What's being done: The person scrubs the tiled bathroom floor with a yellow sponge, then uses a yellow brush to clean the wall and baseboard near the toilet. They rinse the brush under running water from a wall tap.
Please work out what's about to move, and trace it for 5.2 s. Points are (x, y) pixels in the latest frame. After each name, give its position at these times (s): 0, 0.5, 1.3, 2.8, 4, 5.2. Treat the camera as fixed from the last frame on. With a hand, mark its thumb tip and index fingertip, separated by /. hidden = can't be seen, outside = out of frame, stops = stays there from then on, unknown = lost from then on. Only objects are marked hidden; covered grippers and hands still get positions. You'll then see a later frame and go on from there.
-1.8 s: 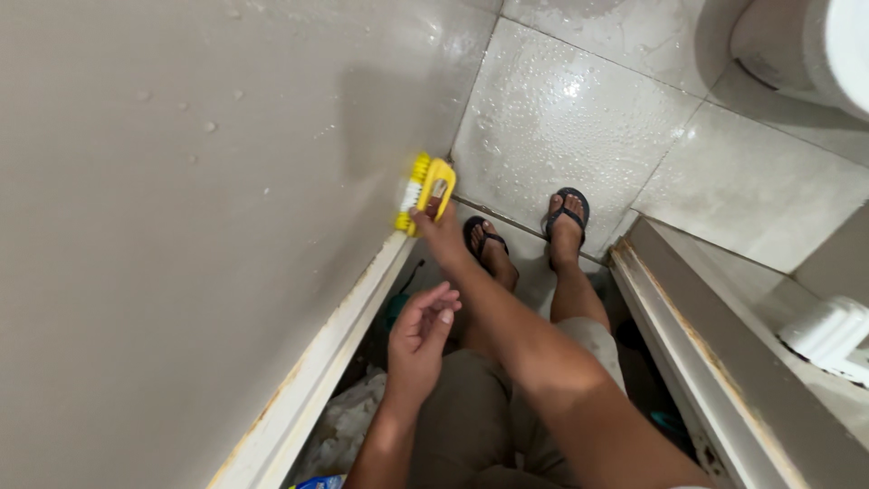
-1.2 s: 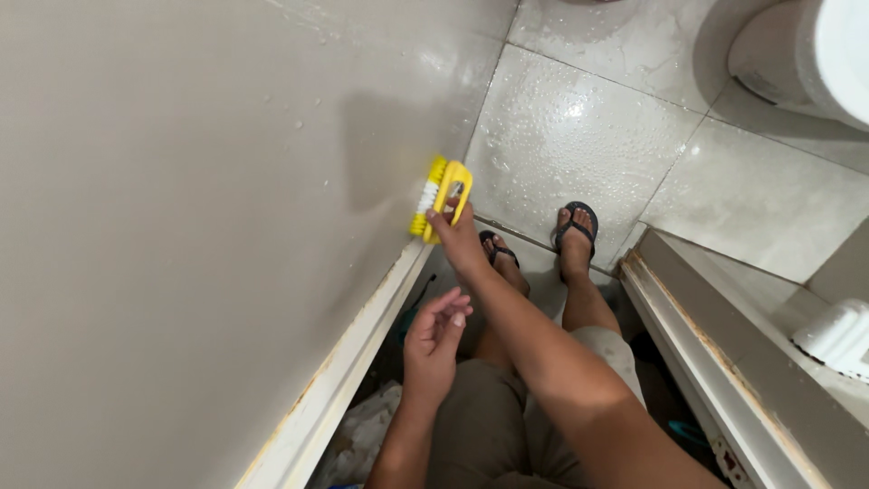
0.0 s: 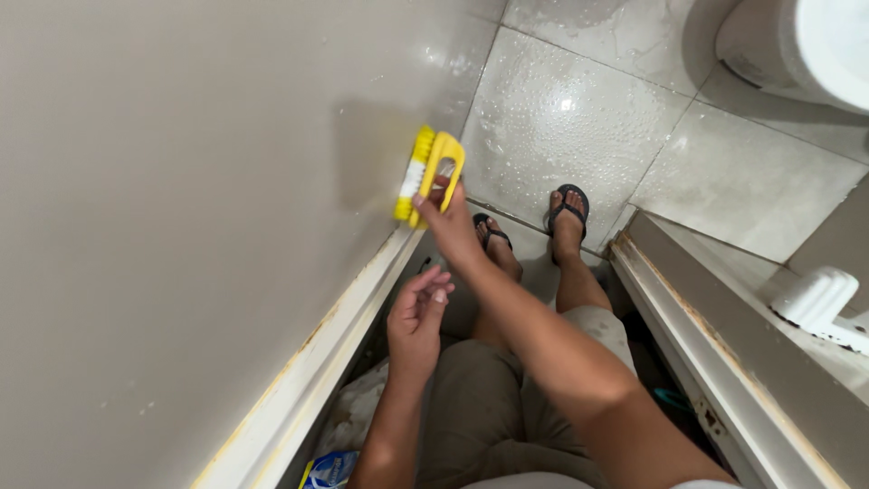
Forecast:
yellow scrub brush: (429, 177) (435, 167) (429, 190) (431, 203) (428, 205) (439, 142)
left hand: (441, 294)/(438, 270) (434, 299)/(429, 273) (433, 301)/(429, 276) (423, 313)/(422, 285) (410, 317)/(398, 283) (448, 250)/(438, 224)
right hand: (418, 201)/(433, 180) (420, 189)/(437, 170) (419, 209)/(433, 188) (416, 227)/(438, 198) (416, 224)/(437, 197) (438, 169)/(452, 144)

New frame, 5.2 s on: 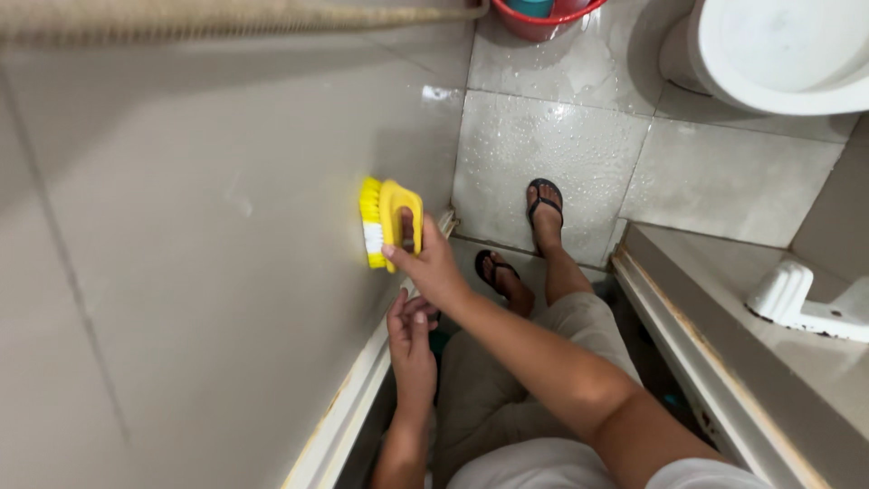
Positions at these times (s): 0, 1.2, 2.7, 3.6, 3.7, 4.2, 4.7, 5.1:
yellow scrub brush: (388, 224) (386, 225) (422, 186) (403, 197) (408, 200) (416, 132) (432, 97) (414, 185)
left hand: (419, 315)/(407, 291) (431, 312)/(422, 291) (425, 291)/(415, 272) (423, 279)/(413, 260) (423, 281)/(413, 262) (425, 277)/(416, 259) (426, 271)/(417, 254) (435, 265)/(427, 247)
right hand: (391, 249)/(403, 220) (384, 245)/(397, 217) (415, 194)/(424, 181) (398, 208)/(413, 186) (403, 214)/(417, 193) (412, 139)/(419, 128) (428, 94)/(432, 104) (411, 190)/(418, 182)

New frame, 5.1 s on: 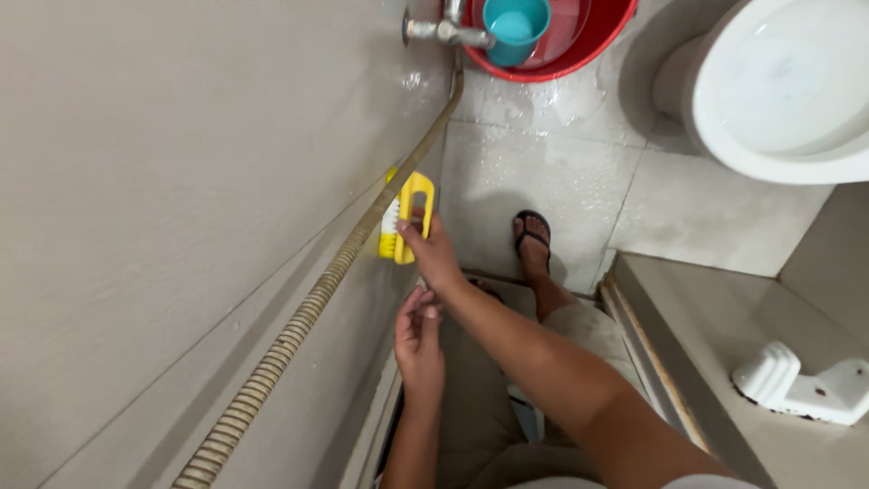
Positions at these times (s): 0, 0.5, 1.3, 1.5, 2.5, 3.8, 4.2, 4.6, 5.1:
yellow scrub brush: (406, 216) (427, 160) (431, 136) (420, 150) (432, 132) (416, 223) (475, 113) (477, 95) (481, 109)
left hand: (431, 310)/(421, 289) (436, 300)/(427, 278) (452, 307)/(443, 287) (451, 302)/(442, 281) (448, 298)/(437, 276) (456, 291)/(445, 268) (467, 298)/(457, 273) stops
right hand: (402, 224)/(410, 211) (424, 155)/(428, 159) (425, 137)/(422, 136) (417, 170)/(424, 159) (431, 129)/(431, 133) (414, 232)/(426, 220) (469, 125)/(492, 98) (466, 111)/(490, 88) (470, 118)/(494, 94)

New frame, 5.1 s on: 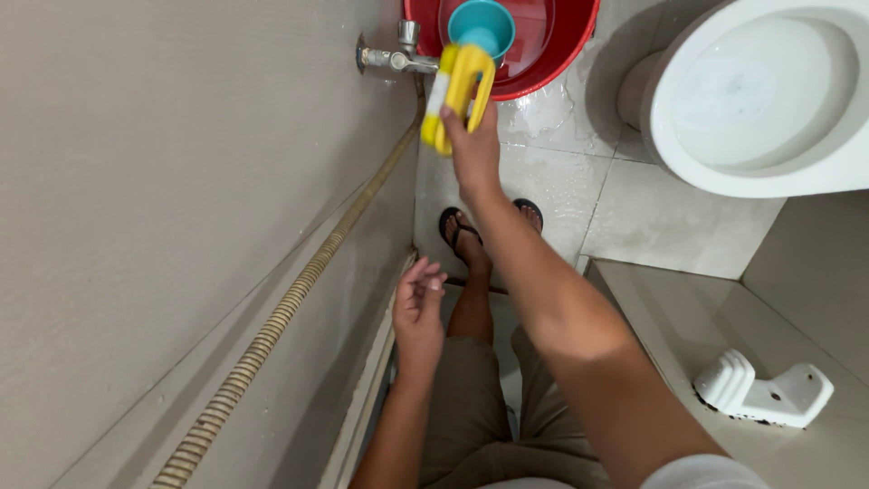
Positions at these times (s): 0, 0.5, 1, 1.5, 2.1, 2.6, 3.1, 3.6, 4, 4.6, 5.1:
yellow scrub brush: (458, 98) (456, 131) (465, 100) (473, 106) (454, 106) (449, 99) (477, 86) (420, 23) (416, 36) (454, 37) (427, 95)
left hand: (436, 280)/(427, 258) (437, 277)/(429, 254) (442, 197)/(432, 174) (446, 200)/(437, 178) (443, 204)/(436, 182) (442, 197)/(435, 178) (445, 200)/(437, 180) (446, 206)/(438, 184) (451, 200)/(442, 178) (451, 207)/(442, 183) (425, 182)/(406, 155)
right hand: (446, 105)/(470, 84) (444, 146)/(471, 119) (453, 126)/(479, 91) (468, 129)/(485, 87) (447, 131)/(469, 94) (444, 125)/(462, 79) (472, 119)/(490, 81) (443, 50)/outside (429, 37)/(430, 2) (462, 31)/(462, 40) (423, 131)/(445, 85)

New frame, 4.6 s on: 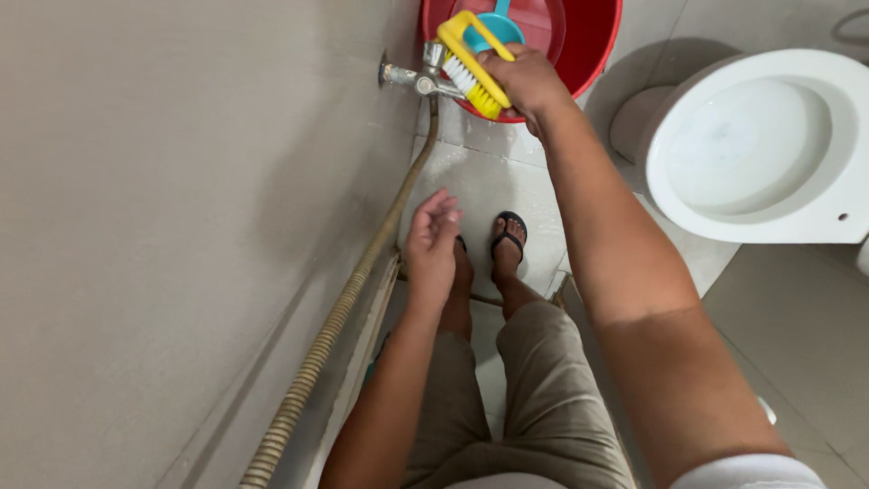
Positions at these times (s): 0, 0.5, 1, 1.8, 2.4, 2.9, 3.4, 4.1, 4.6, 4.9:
yellow scrub brush: (475, 62) (444, 110) (449, 148) (456, 167) (448, 135) (474, 124) (476, 102) (475, 139) (466, 145) (457, 148)
left hand: (453, 218)/(445, 194) (435, 191)/(420, 163) (439, 190)/(424, 164) (445, 189)/(431, 162) (451, 188)/(436, 162) (447, 188)/(434, 162) (445, 192)/(433, 168) (444, 189)/(433, 166) (443, 188)/(433, 164) (448, 180)/(438, 159)
right hand: (485, 58)/(480, 66) (436, 143)/(461, 104) (439, 176)/(471, 141) (460, 201)/(484, 158) (479, 148)/(472, 116) (497, 146)/(489, 114) (469, 125)/(484, 106) (474, 151)/(489, 128) (463, 159)/(478, 134) (465, 184)/(487, 145)

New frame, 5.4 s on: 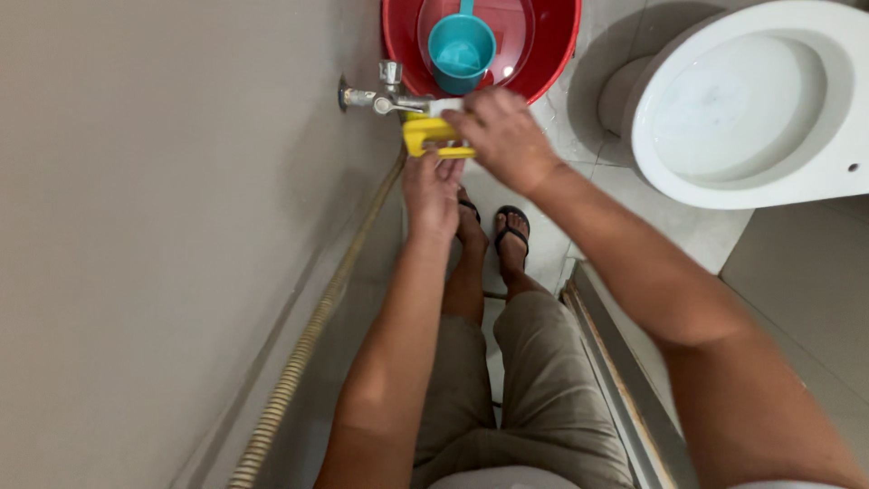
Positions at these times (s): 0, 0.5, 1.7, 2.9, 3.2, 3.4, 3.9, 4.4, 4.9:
yellow scrub brush: (440, 132) (451, 134) (446, 142) (439, 126) (446, 153) (432, 170) (407, 168) (422, 180) (370, 135)
left hand: (431, 151)/(430, 140) (428, 157)/(428, 152) (421, 181)/(418, 170) (425, 194)/(422, 186) (426, 194)/(422, 184) (422, 185)/(415, 171) (415, 181)/(412, 167) (420, 197)/(406, 180) (404, 203)/(384, 185)
right hand: (468, 144)/(447, 118) (473, 158)/(469, 119) (450, 160)/(455, 144) (448, 131)/(438, 115) (457, 166)/(464, 136) (449, 195)/(446, 172) (427, 197)/(405, 178) (444, 200)/(426, 174) (397, 133)/(376, 118)

